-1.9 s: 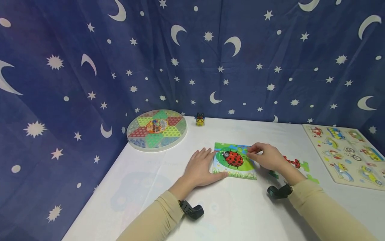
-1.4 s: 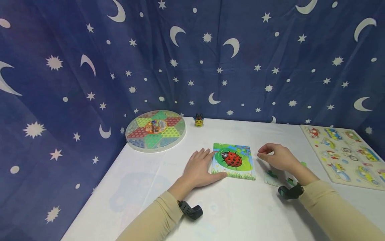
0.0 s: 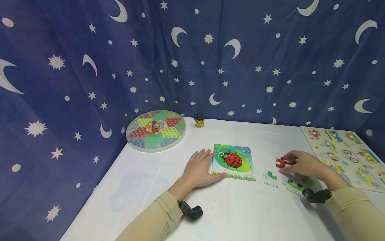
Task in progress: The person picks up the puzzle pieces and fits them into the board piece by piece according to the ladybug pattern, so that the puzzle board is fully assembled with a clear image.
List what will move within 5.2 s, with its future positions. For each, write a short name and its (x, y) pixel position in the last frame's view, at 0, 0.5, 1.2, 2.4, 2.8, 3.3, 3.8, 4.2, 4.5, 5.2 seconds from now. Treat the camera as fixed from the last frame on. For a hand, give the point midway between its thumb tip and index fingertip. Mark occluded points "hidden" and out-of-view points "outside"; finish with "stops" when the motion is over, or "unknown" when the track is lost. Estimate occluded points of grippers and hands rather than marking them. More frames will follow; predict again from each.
red spotted jigsaw piece: (282, 163) (282, 163) (278, 158) (261, 152) (257, 151) (251, 153) (244, 155) (238, 156) (236, 157) (232, 157)
right hand: (282, 164) (281, 164) (276, 159) (260, 155) (257, 155) (251, 155) (246, 157) (242, 158) (240, 158) (235, 158)

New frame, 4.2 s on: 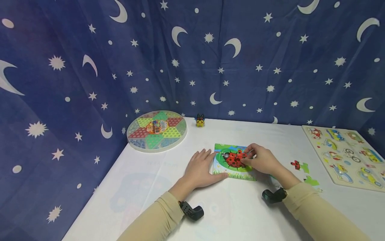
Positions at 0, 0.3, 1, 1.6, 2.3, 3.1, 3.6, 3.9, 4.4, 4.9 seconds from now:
red spotted jigsaw piece: (239, 156) (237, 157) (233, 157) stops
right hand: (243, 157) (241, 158) (236, 158) (236, 159) (235, 160) (248, 159) (261, 159) (269, 159) (283, 159) (299, 165)

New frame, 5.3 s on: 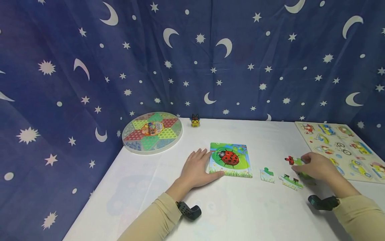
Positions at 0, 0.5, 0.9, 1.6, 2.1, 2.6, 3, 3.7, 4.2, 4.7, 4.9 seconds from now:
red and green jigsaw piece: (294, 161) (293, 160) (293, 159) (285, 157) (269, 158) (259, 158) (252, 158) (241, 158) stops
right hand: (299, 164) (297, 164) (297, 162) (288, 156) (271, 154) (261, 155) (254, 156) (244, 156) (242, 156) (240, 158) (239, 159)

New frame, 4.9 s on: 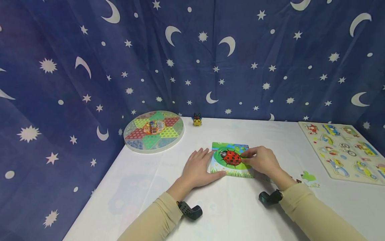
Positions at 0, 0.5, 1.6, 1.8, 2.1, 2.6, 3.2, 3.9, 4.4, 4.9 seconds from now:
green and white corner jigsaw piece: (269, 175) (269, 175) (269, 175) (269, 175) (269, 175) (269, 175) (258, 168) (246, 167) (241, 168) (236, 167)
right hand: (241, 160) (242, 161) (267, 167) (269, 169) (267, 174) (267, 176) (256, 168) (245, 167) (244, 170) (239, 171)

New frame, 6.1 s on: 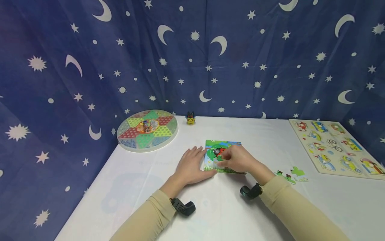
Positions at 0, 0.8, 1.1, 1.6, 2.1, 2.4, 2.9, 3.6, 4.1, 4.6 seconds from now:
right hand: (223, 164) (217, 163) (213, 160) (212, 162) (212, 162) (216, 158) (225, 159) (243, 163) (258, 162) (274, 163)

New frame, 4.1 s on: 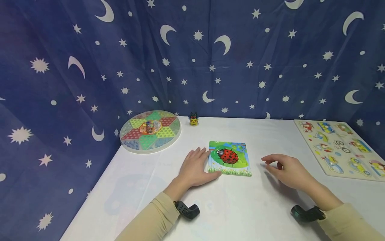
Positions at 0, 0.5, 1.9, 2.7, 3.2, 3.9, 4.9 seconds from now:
grass jigsaw piece with ladybug legs: (290, 179) (290, 179) (281, 174) (258, 173) (249, 169) (241, 166) (232, 166)
right hand: (263, 164) (280, 165) (277, 176) (259, 174) (250, 169) (241, 166) (234, 167)

